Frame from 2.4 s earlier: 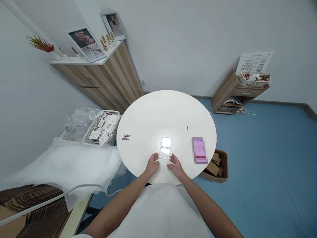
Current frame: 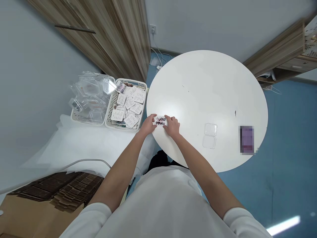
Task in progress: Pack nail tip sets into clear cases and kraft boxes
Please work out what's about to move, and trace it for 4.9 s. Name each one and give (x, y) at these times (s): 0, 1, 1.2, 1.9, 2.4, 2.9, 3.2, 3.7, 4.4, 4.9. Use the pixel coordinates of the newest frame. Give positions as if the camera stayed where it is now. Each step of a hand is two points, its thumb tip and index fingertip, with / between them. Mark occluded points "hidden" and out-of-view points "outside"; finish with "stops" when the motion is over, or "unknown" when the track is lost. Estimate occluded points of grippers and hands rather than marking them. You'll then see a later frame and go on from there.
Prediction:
clear hinged plastic case: (210, 141) (210, 141) (210, 141) (210, 141) (210, 141) (209, 140) (214, 144) (223, 154) (226, 153) (223, 153)
card of dark nail tips: (160, 121) (198, 138) (209, 142) (210, 141) (211, 141) (210, 142) (214, 146) (223, 155) (226, 154) (223, 154)
left hand: (156, 126)/(157, 116) (192, 144)/(195, 131) (203, 147)/(205, 135) (204, 148)/(206, 135) (205, 148)/(206, 134) (204, 144)/(203, 138) (210, 147)/(207, 142) (220, 156)/(216, 150) (217, 153)/(216, 148) (220, 158)/(212, 148)
right hand: (165, 126)/(165, 117) (201, 145)/(204, 133) (211, 149)/(214, 137) (212, 148)/(213, 137) (213, 149)/(215, 137) (215, 146)/(213, 136) (220, 152)/(218, 141) (232, 145)/(225, 139) (237, 156)/(231, 148) (232, 155)/(227, 147)

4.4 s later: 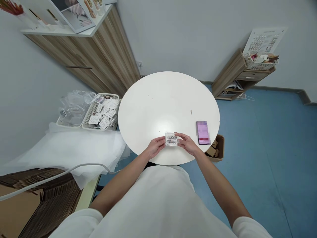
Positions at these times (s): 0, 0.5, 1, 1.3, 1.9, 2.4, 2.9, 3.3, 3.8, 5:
clear hinged plastic case: (171, 139) (171, 141) (170, 142) (167, 142) (152, 140) (141, 132) (129, 120) (127, 116) stops
card of dark nail tips: (171, 140) (170, 142) (170, 143) (163, 140) (151, 136) (142, 133) (136, 126) (132, 122) (127, 116) (127, 116)
left hand: (165, 141)/(166, 138) (167, 144)/(165, 139) (166, 145)/(166, 147) (164, 145)/(164, 148) (148, 143)/(150, 146) (136, 137)/(136, 131) (127, 125)/(126, 119) (126, 122)/(123, 116) (127, 126)/(120, 118) (108, 175)/(107, 170)
right hand: (178, 140)/(175, 135) (177, 141)/(176, 137) (174, 144)/(174, 142) (172, 144)/(172, 141) (158, 149)/(157, 140) (144, 138)/(144, 132) (131, 125)/(131, 120) (129, 121)/(130, 117) (129, 125)/(131, 116) (124, 166)/(122, 163)

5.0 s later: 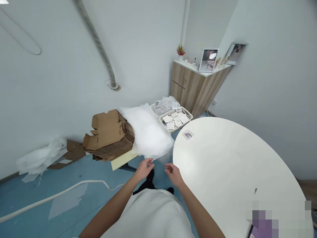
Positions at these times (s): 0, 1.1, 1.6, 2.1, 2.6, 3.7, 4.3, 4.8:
white foam wrapping sheet: hidden (148, 134) (148, 131) (156, 130) (178, 138) (216, 170) stops
left hand: (154, 165)/(153, 160) (148, 142)/(145, 137) (146, 140)/(143, 135) (151, 139)/(149, 137) (168, 143)/(166, 142) (203, 174)/(208, 168) (200, 177)/(204, 168) (188, 142)/(188, 134)
right hand: (166, 170)/(165, 166) (150, 136)/(153, 133) (153, 132)/(152, 132) (169, 134)/(166, 132) (192, 154)/(190, 150) (211, 195)/(217, 185) (216, 195)/(222, 187) (197, 157)/(203, 152)

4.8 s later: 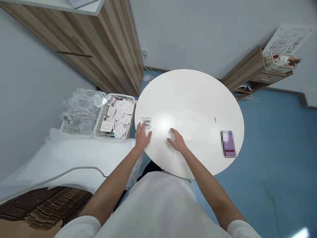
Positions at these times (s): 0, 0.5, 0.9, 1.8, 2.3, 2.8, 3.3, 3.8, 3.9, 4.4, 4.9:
clear hinged plastic case: (147, 123) (147, 123) (161, 127) (194, 148) (195, 153) (195, 153) (195, 153) (195, 153) (195, 153) (193, 155) (198, 165)
card of dark nail tips: (147, 123) (146, 123) (161, 127) (191, 146) hidden hidden hidden hidden hidden hidden hidden
white foam wrapping sheet: (191, 131) (191, 131) (191, 131) (191, 131) (187, 138) (188, 140) (187, 137) (186, 137) (187, 137) (186, 138) (189, 142)
left hand: (151, 132)/(145, 123) (141, 128)/(138, 123) (154, 132)/(153, 126) (186, 153)/(184, 145) (181, 163)/(183, 161) (183, 163)/(183, 163) (180, 150)/(180, 147) (187, 158)/(190, 157) (186, 158)/(189, 156) (187, 160)/(189, 156) (192, 166)/(192, 162)
right hand: (169, 139)/(170, 129) (153, 136)/(153, 123) (168, 141)/(168, 129) (200, 161)/(196, 152) (199, 165)/(197, 164) (201, 168)/(199, 166) (201, 153)/(200, 155) (200, 153)/(199, 151) (199, 155)/(197, 152) (193, 159)/(191, 156) (197, 166)/(195, 163)

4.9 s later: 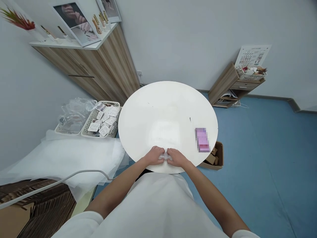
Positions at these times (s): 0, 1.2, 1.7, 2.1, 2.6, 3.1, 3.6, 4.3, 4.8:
clear hinged plastic case: (165, 155) (165, 144) (165, 143) (166, 147) (168, 147) (165, 141) (169, 141) hidden hidden
left hand: (163, 160)/(164, 156) (161, 141)/(162, 140) (163, 144)/(163, 140) (163, 155)/(165, 146) (167, 148)/(166, 148) (156, 140)/(155, 140) (164, 145)/(165, 139) (166, 155)/(169, 147) (157, 156)/(157, 148)
right hand: (169, 160)/(168, 157) (171, 140)/(170, 141) (171, 148)/(169, 144) (169, 155)/(168, 149) (171, 149)/(171, 146) (174, 139)/(174, 136) (176, 141)/(177, 135) (174, 144)/(175, 144) (167, 150)/(165, 147)

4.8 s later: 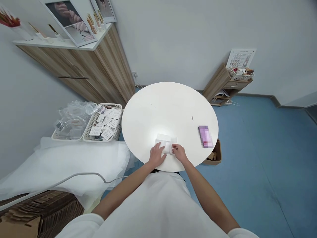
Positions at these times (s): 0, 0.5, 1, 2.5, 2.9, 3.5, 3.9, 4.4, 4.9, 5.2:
white foam wrapping sheet: (166, 144) (165, 145) (167, 141) (167, 145) (166, 151) (166, 141) (166, 140) (166, 140) (152, 133) (138, 125)
left hand: (165, 155)/(164, 147) (161, 147)/(151, 146) (164, 148)/(163, 142) (166, 162)/(168, 150) (163, 163)/(167, 154) (163, 143)/(161, 140) (163, 142)/(160, 139) (162, 143)/(160, 142) (148, 136)/(147, 136) (134, 131)/(133, 129)
right hand: (174, 148)/(171, 145) (172, 151)/(171, 146) (169, 148)/(168, 144) (172, 156)/(167, 150) (171, 162)/(166, 155) (168, 143)/(171, 140) (170, 143)/(172, 139) (172, 146)/(173, 144) (156, 136)/(158, 135) (142, 129)/(143, 128)

